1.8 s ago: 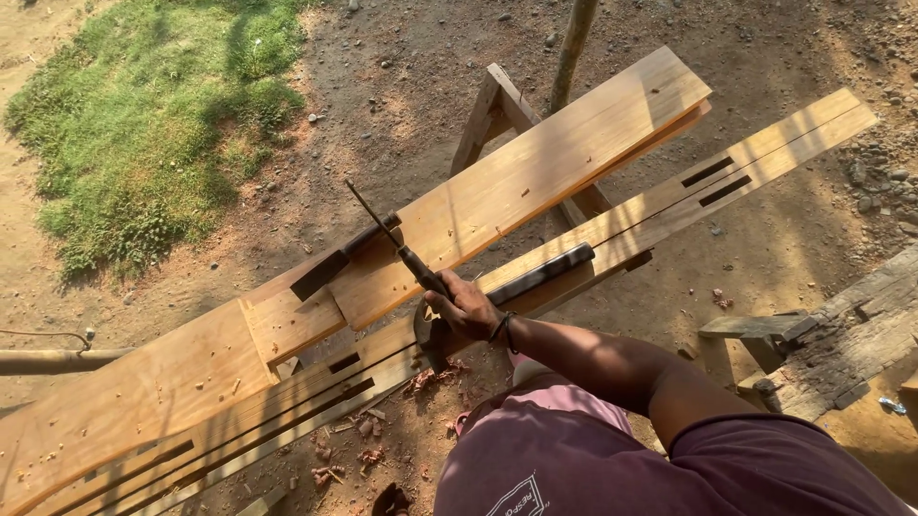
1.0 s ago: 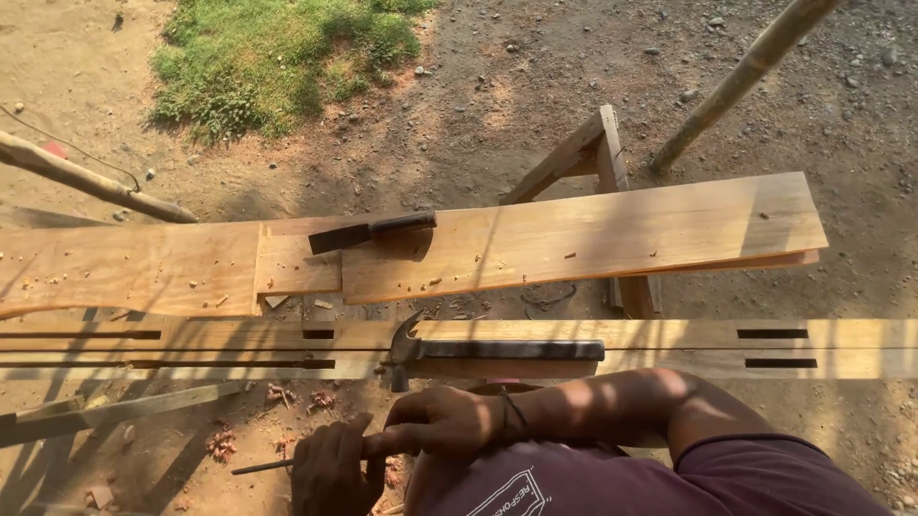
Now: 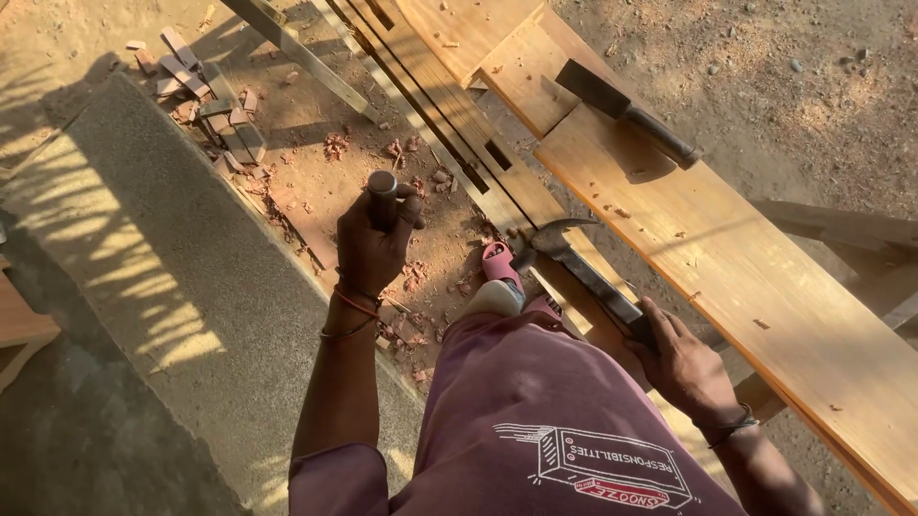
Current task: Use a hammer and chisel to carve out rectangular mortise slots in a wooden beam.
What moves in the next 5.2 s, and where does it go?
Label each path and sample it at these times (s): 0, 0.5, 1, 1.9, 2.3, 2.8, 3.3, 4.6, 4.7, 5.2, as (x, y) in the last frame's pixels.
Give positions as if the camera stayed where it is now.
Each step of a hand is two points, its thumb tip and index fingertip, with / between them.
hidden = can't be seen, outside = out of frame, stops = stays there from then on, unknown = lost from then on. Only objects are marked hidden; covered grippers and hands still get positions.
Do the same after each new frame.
narrow chisel with wooden handle: (382, 208) (345, 134) (346, 80) (377, 82) (381, 83) (383, 87) (387, 87) (430, 82) (432, 82) (434, 91)
claw hammer with black handle: (594, 284) (610, 275) (571, 288) (577, 295) (578, 293) (577, 291) (578, 292) (610, 215) (635, 158) (550, 80)
left hand: (417, 199)/(407, 197) (304, 88)/(335, 101) (290, 49)/(346, 34) (372, 52)/(392, 45) (379, 47)/(399, 60) (383, 46)/(402, 67) (396, 48)/(411, 70) (464, 63)/(459, 88) (466, 70)/(462, 86) (476, 84)/(473, 92)
right hand: (653, 345)/(641, 303) (643, 329)/(660, 311) (604, 321)/(614, 289) (603, 329)/(626, 311) (599, 329)/(626, 311) (597, 327)/(623, 309) (597, 326)/(623, 309) (653, 271)/(670, 251) (677, 228)/(695, 208) (587, 165)/(629, 135)

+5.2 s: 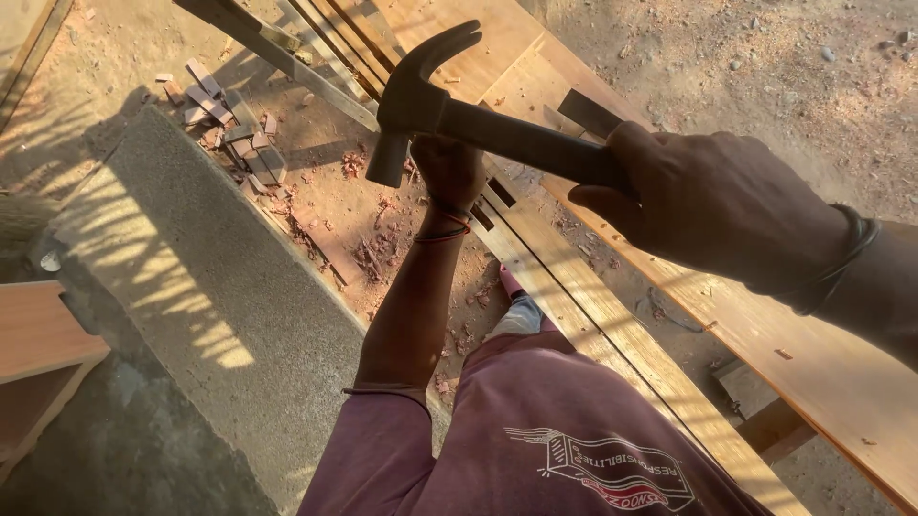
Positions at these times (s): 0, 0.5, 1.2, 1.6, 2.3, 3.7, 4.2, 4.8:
narrow chisel with wooden handle: (437, 125) (440, 132) (438, 134) (436, 136) hidden (418, 92) (434, 110) (436, 113)
claw hammer with black handle: (524, 142) (508, 94) (534, 135) (515, 111) (530, 153) (616, 342) stops
left hand: (477, 116)/(475, 123) (470, 113)/(470, 125) (471, 119)/(472, 139) (464, 108)/(468, 123) (460, 122)/(461, 140) (385, 79)/(427, 80) (401, 91)/(440, 96) (404, 93)/(441, 97)
right hand: (581, 204)/(626, 169) (572, 182)/(625, 134) (580, 202)/(615, 183) (575, 191)/(618, 153) (577, 219)/(613, 209) (645, 385)/(666, 378) stops

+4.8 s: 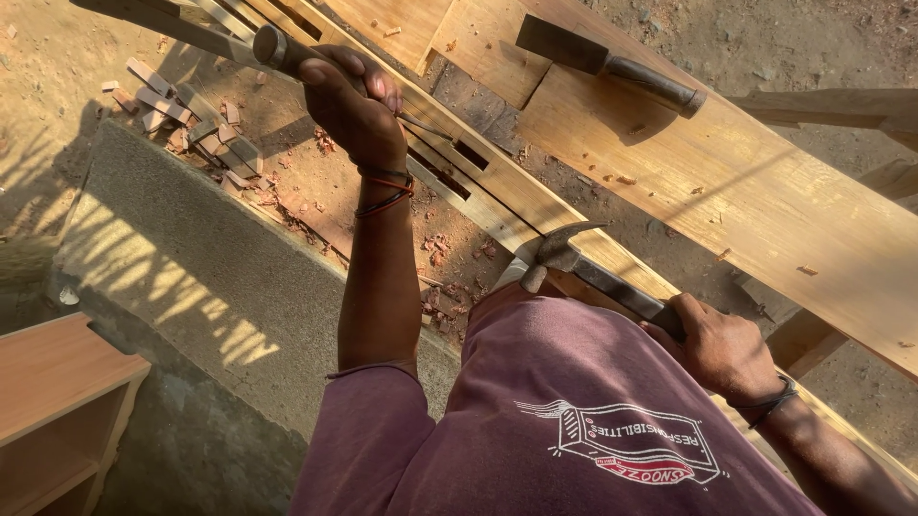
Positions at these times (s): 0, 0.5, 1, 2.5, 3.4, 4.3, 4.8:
claw hammer with black handle: (620, 290) (619, 288) (600, 108) (438, 107) (425, 108) (440, 134) (476, 137)
left hand: (303, 78)/(355, 67) (304, 82)/(360, 67) (349, 96)/(384, 88) (388, 102)/(404, 97) (423, 101)/(420, 98) (381, 125)/(406, 98) (375, 110)/(416, 112)
right hand: (649, 329)/(673, 312) (652, 328)/(675, 313) (636, 199)/(664, 171) (535, 204)/(576, 139) (536, 207)/(574, 165) (544, 220)/(565, 183) (543, 199)/(574, 178)

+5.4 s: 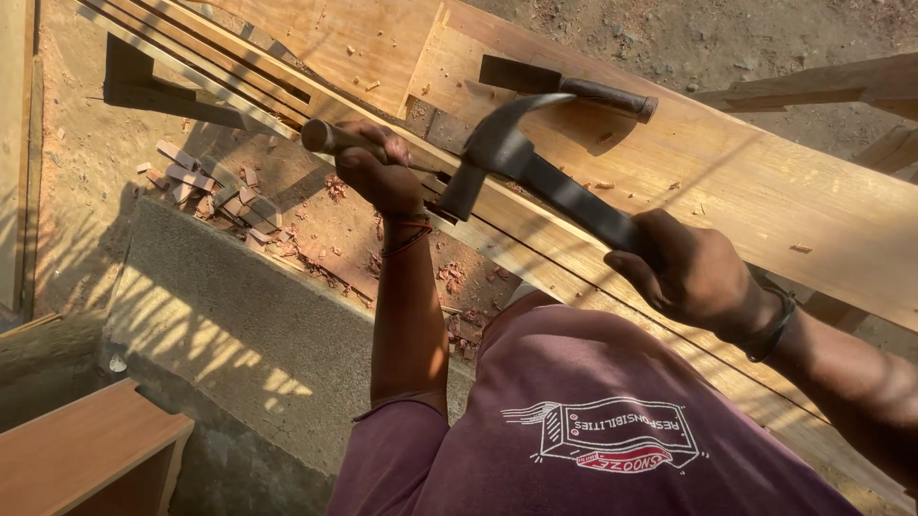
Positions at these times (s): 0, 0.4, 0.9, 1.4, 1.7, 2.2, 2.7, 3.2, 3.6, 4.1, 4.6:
narrow chisel with wooden handle: (370, 152) (327, 134) (350, 154) (373, 160) hidden hidden hidden hidden hidden (291, 159) (291, 203)
claw hammer with black handle: (588, 212) (606, 281) (604, 272) (603, 264) (534, 199) (459, 192) (471, 190) (468, 187) (473, 190) (618, 267) (605, 279)
left hand: (339, 159)/(371, 135) (258, 120)/(323, 114) (316, 166)/(349, 138) (376, 167)/(382, 141) (411, 141)/(398, 142) (410, 149)/(403, 158) (404, 139)/(399, 144) (401, 135)/(391, 135) (355, 123)/(367, 128) (222, 125)/(260, 139) (260, 179)/(280, 190)
right hand: (616, 266)/(632, 238) (638, 317)/(659, 302) (635, 310)/(655, 293) (636, 304)/(654, 285) (584, 255)/(603, 220) (540, 248)/(560, 215) (543, 236)/(564, 214) (534, 241)/(546, 213) (551, 247)/(566, 222) (646, 307)/(664, 280) (633, 314)/(660, 291)

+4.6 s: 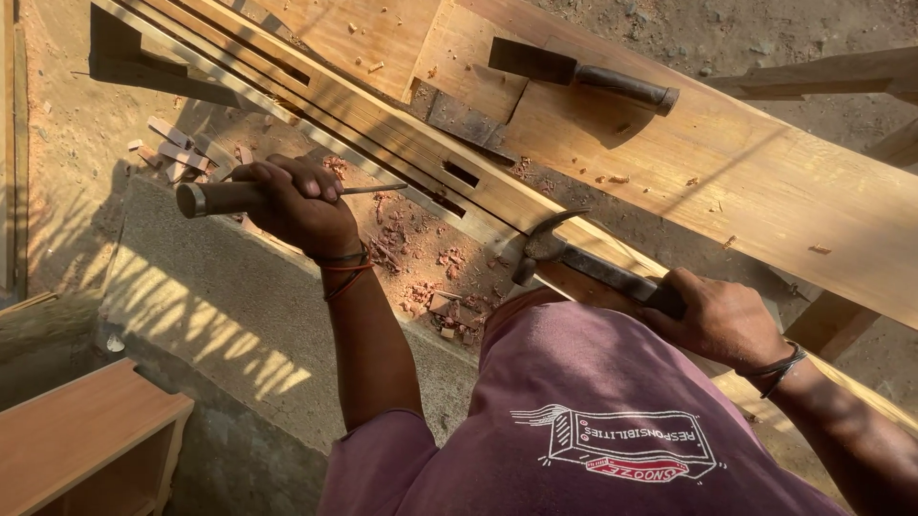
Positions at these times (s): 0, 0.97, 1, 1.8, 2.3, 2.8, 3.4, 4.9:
narrow chisel with wooden handle: (291, 193) (299, 159) (296, 159) (312, 168) (326, 161) (339, 153) stops
left hand: (258, 168)/(280, 180) (287, 127)/(303, 142) (286, 127)/(302, 142) (301, 135)/(319, 149) (339, 139)/(339, 144) (372, 146)/(363, 151) (390, 163)/(384, 158) (393, 171)/(384, 165)

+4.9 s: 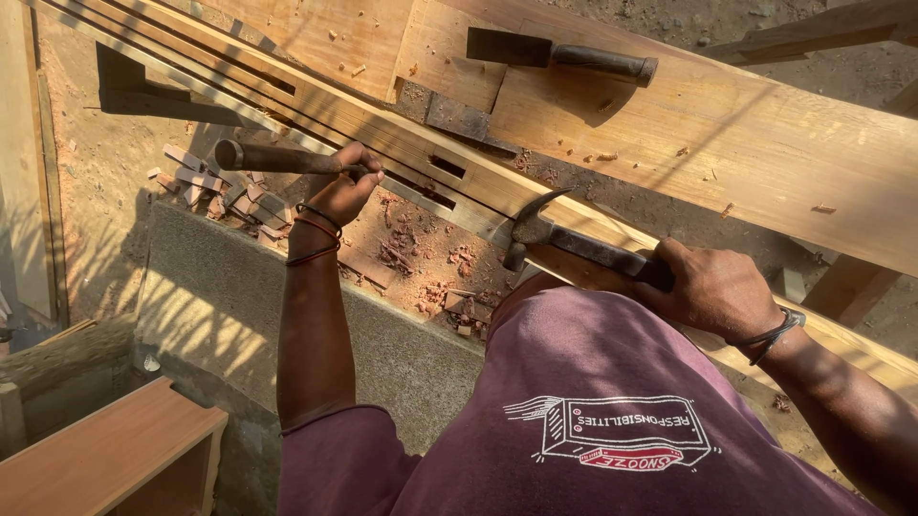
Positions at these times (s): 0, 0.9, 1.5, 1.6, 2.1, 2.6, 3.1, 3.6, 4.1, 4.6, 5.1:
narrow chisel with wooden handle: (327, 165) (332, 161) (326, 163) (321, 167) (346, 155) (350, 152) (350, 159) (350, 159) (351, 152) (436, 339) (544, 410)
left hand: (381, 176)/(372, 171) (381, 171)/(371, 168) (391, 175)/(379, 171) (402, 173)/(390, 169) (419, 162)/(411, 160) (418, 160)/(411, 157) (418, 160)/(412, 158) (420, 161)/(412, 157) (400, 135)/(385, 134) (473, 349)/(453, 325) (523, 429)/(546, 417)
right hand: (632, 284)/(661, 260) (632, 285)/(663, 264) (631, 283)/(662, 262) (631, 284)/(662, 258) (627, 286)/(660, 262) (627, 287)/(661, 263) (630, 284)/(660, 263) (632, 285)/(664, 266) (627, 286)/(660, 265) (607, 290)/(626, 261) (533, 344)/(534, 326)

